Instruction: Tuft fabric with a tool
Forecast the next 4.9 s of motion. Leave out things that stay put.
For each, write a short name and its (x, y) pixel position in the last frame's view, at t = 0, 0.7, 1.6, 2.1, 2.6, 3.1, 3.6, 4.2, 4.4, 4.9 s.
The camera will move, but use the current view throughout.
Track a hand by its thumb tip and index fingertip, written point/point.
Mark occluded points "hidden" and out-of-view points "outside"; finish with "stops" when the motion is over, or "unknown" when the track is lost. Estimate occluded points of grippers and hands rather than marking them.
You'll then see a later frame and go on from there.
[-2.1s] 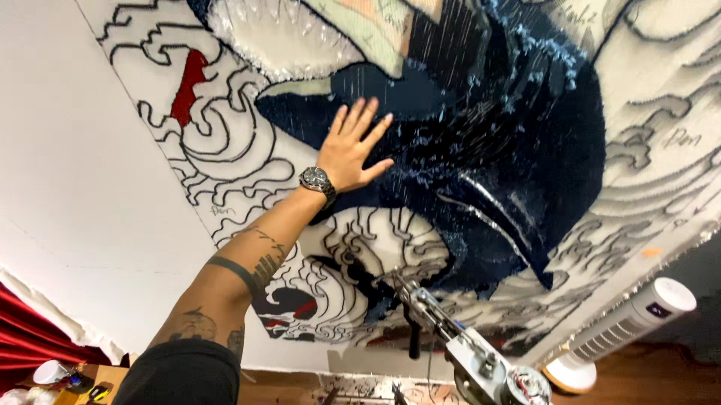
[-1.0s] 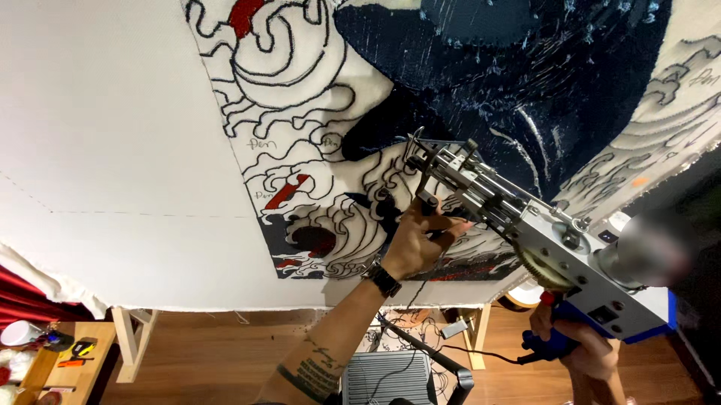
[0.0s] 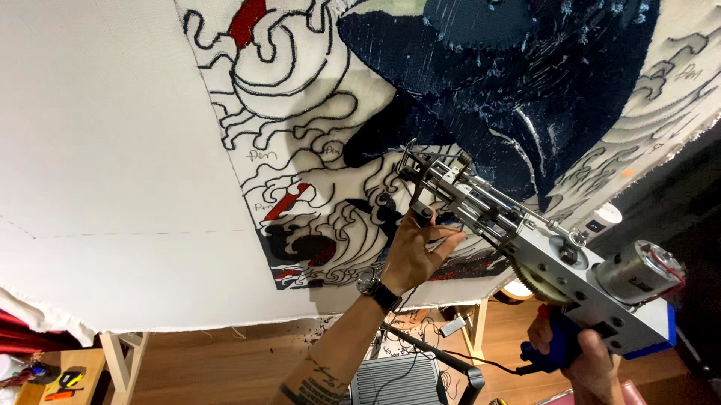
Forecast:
silver and blue tufting gun: (554, 261) (579, 115) (567, 108) (572, 113) (562, 105) (554, 99) (503, 98) (518, 106) (527, 114) (538, 120)
left hand: (461, 239)/(460, 232) (480, 122)/(478, 134) (475, 116)/(468, 131) (478, 117)/(472, 130) (474, 113)/(468, 126) (473, 108)/(470, 119) (455, 94)/(451, 108) (460, 93)/(456, 104) (465, 96)/(461, 112) (471, 101)/(473, 110)
right hand: (587, 332)/(548, 294) (553, 186)/(557, 173) (557, 156)/(550, 167) (584, 158)/(548, 166) (564, 141)/(560, 143) (549, 133)/(546, 147) (477, 135)/(504, 124) (490, 147)/(495, 174) (499, 164)/(503, 189) (517, 182)/(516, 206)

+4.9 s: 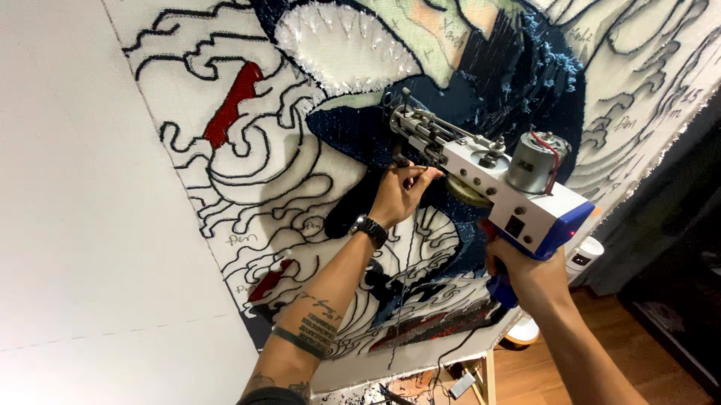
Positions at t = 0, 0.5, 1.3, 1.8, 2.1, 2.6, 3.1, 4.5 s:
silver and blue tufting gun: (496, 183) (486, 179) (413, 201) (385, 196) (416, 196) (436, 186) (445, 172) (460, 159)
left hand: (435, 169)/(438, 175) (433, 166)/(433, 174) (403, 177)/(404, 178) (369, 161)/(401, 164) (392, 172)/(389, 168) (401, 165)/(395, 168) (407, 160)/(402, 152) (422, 139)/(411, 131)
right hand: (488, 244)/(491, 268) (480, 242)/(481, 263) (412, 262)/(416, 245) (351, 242)/(364, 226) (375, 239)/(376, 233) (413, 236)/(420, 234) (437, 239)/(433, 246) (442, 215)/(437, 233)

